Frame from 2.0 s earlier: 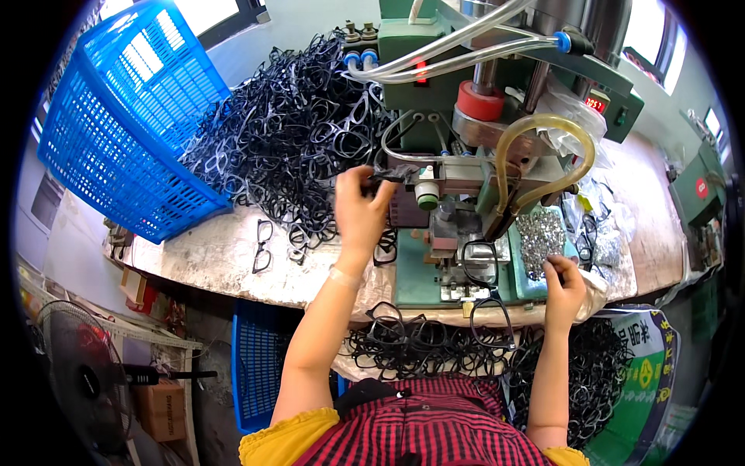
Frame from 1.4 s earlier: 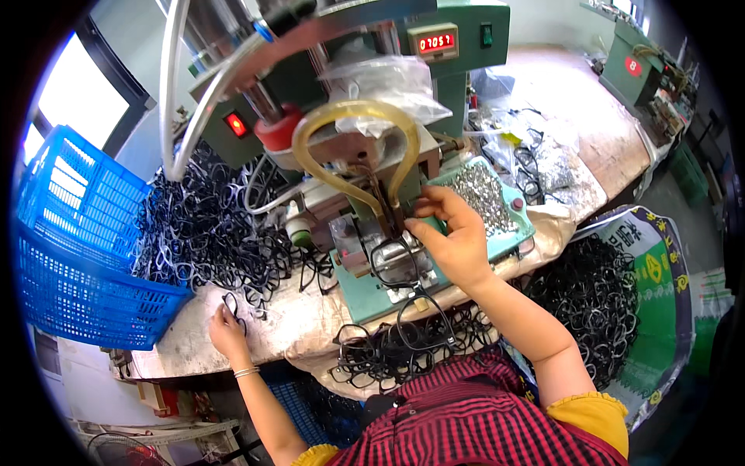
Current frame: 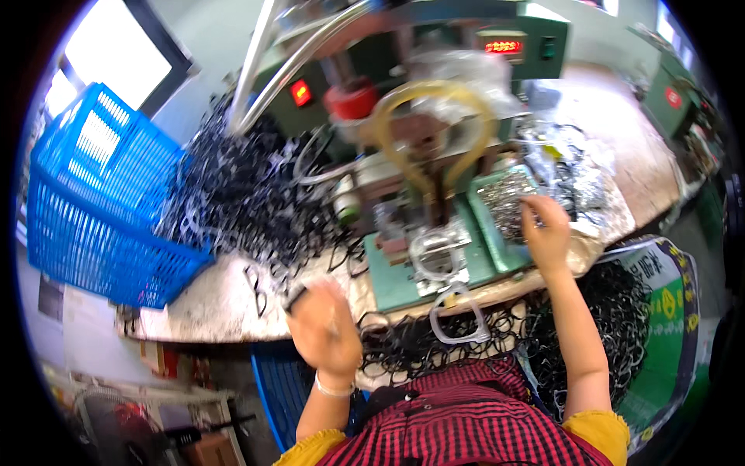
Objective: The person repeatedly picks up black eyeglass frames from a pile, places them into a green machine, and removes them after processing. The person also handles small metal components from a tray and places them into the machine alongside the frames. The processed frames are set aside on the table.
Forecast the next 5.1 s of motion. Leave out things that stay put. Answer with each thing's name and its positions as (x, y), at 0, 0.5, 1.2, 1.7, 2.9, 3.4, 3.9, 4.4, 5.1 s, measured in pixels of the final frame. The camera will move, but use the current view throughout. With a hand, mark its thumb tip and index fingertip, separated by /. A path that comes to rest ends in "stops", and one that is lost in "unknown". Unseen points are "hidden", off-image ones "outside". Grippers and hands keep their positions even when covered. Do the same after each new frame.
black eyeglass frame: (256, 289) (256, 289) (258, 296) (264, 284) (329, 226) (306, 207) (446, 289) stops
large bunch of black eyeglass frames: (431, 344) (431, 344) (431, 344) (431, 344) (431, 344) (431, 344) (431, 344) (430, 346) (575, 359)
left hand: (360, 300)/(346, 282) (362, 229)/(327, 211) (255, 287)/(250, 292) (270, 291)/(264, 274) (330, 238)/(339, 217) (298, 224)/(303, 199) (442, 296)/(458, 285) (358, 368)/(355, 349) (571, 375)/(590, 337)
right hand: (522, 206)/(522, 200) (508, 219)/(507, 209) (456, 217)/(467, 186) (438, 222)/(453, 187) (480, 215)/(480, 206) (432, 226)/(445, 191) (514, 222)/(517, 211) (538, 216)/(536, 209) (528, 206)/(525, 195)

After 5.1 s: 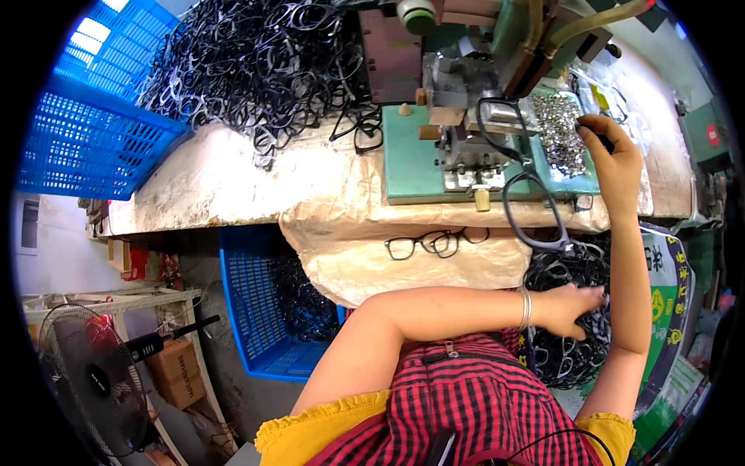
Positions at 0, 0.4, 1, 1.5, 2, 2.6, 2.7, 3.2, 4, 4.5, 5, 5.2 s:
small bunch of black eyeglass frames: (438, 243) (438, 243) (438, 243) (449, 251) (592, 271) hidden hidden hidden hidden hidden hidden hidden
clear eyeglass frame: hidden hidden hidden hidden hidden hidden (255, 152) (452, 261) (525, 176) stops
left hand: (570, 336)/(597, 302) (468, 305)/(485, 291) outside (329, 214)/(334, 213) (328, 237)/(330, 233) (249, 171)/(252, 152) (252, 169)/(257, 153) (435, 182)/(453, 220) (438, 151)/(434, 140) (383, 107)/(366, 99) stops
right hand: (586, 134)/(584, 122) (541, 105)/(547, 86) (527, 124)/(547, 70) (407, 253)/(400, 244) (589, 281)/(590, 277) (558, 299)/(563, 282) (563, 315)/(568, 301) (565, 160)/(576, 153) (582, 153)/(582, 147) (563, 142)/(566, 135) (566, 161)/(569, 151) (531, 110)/(540, 93)

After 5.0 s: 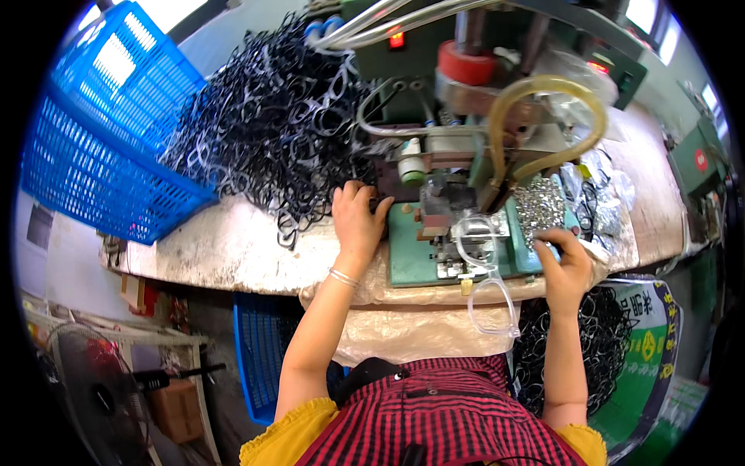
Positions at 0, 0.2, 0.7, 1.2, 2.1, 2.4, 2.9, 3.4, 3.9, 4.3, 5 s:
black eyeglass frame: hidden hidden hidden hidden hidden hidden hidden (224, 179) (499, 270) (499, 283) (498, 282)
left hand: (388, 199)/(374, 196) (389, 198)/(375, 193) (386, 199)/(369, 194) (379, 202)/(369, 196) (393, 199)/(378, 193) (393, 199)/(378, 195) (371, 192)/(355, 178) (225, 176)/(231, 180) (486, 247)/(496, 279) (494, 245)/(508, 274) (245, 194)/(233, 193)
right hand: (538, 244)/(541, 236) (505, 211)/(514, 193) (488, 213)/(502, 179) (541, 243)/(550, 235) (540, 229)/(543, 225) (536, 227)/(539, 223) (541, 231)/(542, 226) (539, 237)/(539, 230) (556, 211)/(557, 206) (533, 218)/(532, 211) (535, 204)/(537, 199)

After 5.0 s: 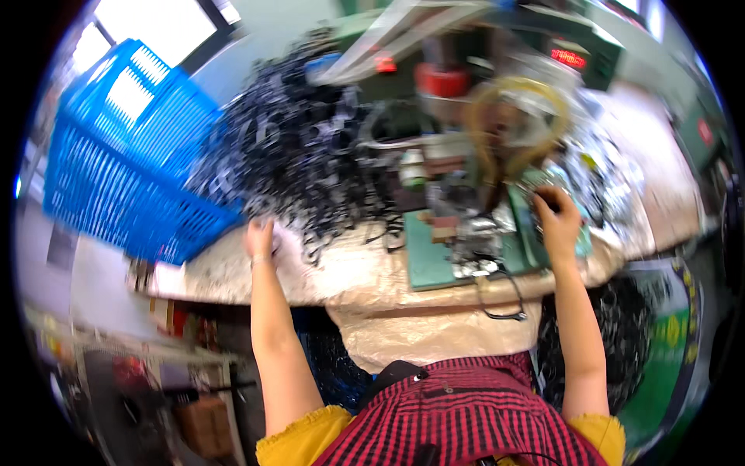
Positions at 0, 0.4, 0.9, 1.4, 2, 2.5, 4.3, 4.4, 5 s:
black eyeglass frame: (268, 239) (295, 243) (351, 253) (416, 290) (497, 281) (511, 328) stops
clear eyeglass frame: hidden hidden hidden hidden hidden (254, 204) (478, 281) (478, 280) (482, 275)
left hand: (272, 217)/(260, 216) (296, 232)/(296, 234) (337, 234)/(343, 233) (462, 262)/(472, 254) (481, 293)/(490, 277) (262, 219)/(256, 218) (486, 280)/(493, 271) (483, 285)/(491, 272) (264, 214)/(262, 210)
right hand: (542, 201)/(544, 196) (560, 208)/(562, 203) (499, 210)/(515, 181) (514, 225)/(522, 182) (550, 226)/(556, 219) (545, 216)/(546, 210) (543, 236)/(555, 223) (544, 233)/(555, 222) (547, 214)/(548, 208)

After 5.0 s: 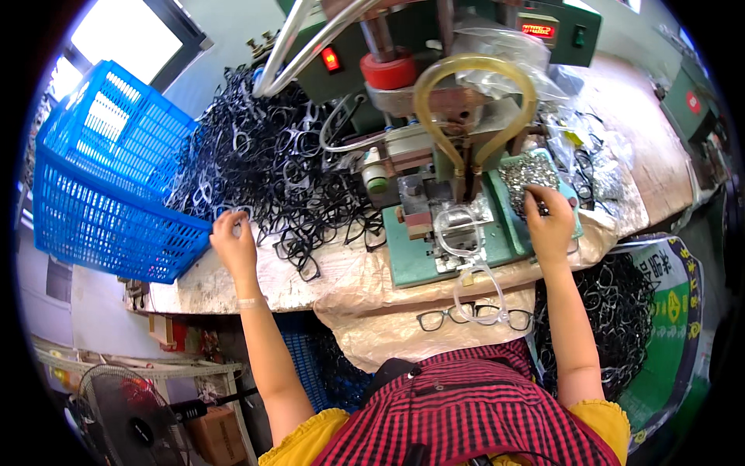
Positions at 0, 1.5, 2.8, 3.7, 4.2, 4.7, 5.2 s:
black eyeglass frame: hidden hidden hidden (333, 269) (460, 295) (473, 257) (476, 268)
black eyeglass frame: hidden hidden hidden (245, 241) (429, 352) (463, 313) (384, 337)
left hand: (243, 221)/(240, 217) (464, 269)/(468, 240) (400, 197)/(369, 193) (262, 223)/(300, 209) (449, 265)/(463, 287) (470, 243)/(487, 262) (380, 333)/(388, 315)
right hand: (533, 198)/(533, 192) (520, 191)/(524, 180) (545, 188)/(541, 177) (477, 199)/(499, 153) (516, 210)/(517, 186) (531, 187)/(532, 182) (554, 202)/(553, 196)

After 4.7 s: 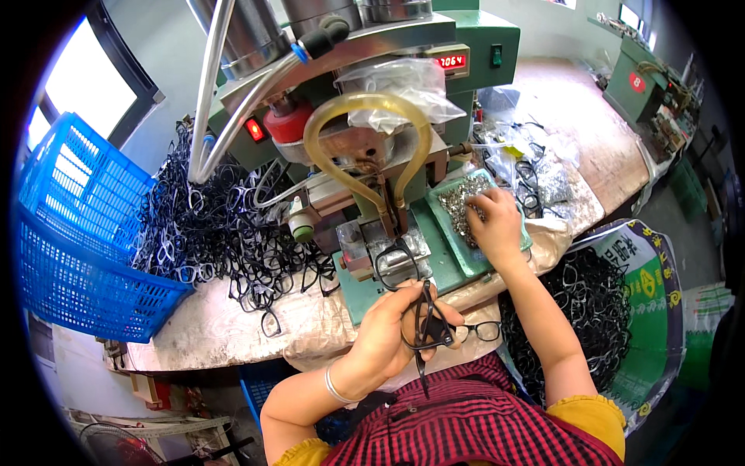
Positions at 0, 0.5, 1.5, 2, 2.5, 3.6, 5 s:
black eyeglass frame: (424, 340) (355, 375) (392, 368) (242, 268) (409, 293) (444, 280) (444, 280)
black eyeglass frame: hidden hidden hidden hidden hidden (282, 219) (289, 318)
left hand: (409, 277)/(429, 292) (345, 373)/(350, 355) (408, 370)/(401, 366) (229, 246)/(274, 235) (415, 271)/(426, 289) (295, 222)/(280, 209) (272, 294)/(291, 294)
right hand: (469, 208)/(469, 204) (495, 218)/(493, 212) (415, 230)/(423, 199) (401, 244)/(411, 200) (470, 224)/(474, 216) (466, 210)/(461, 202) (407, 252)/(415, 204)

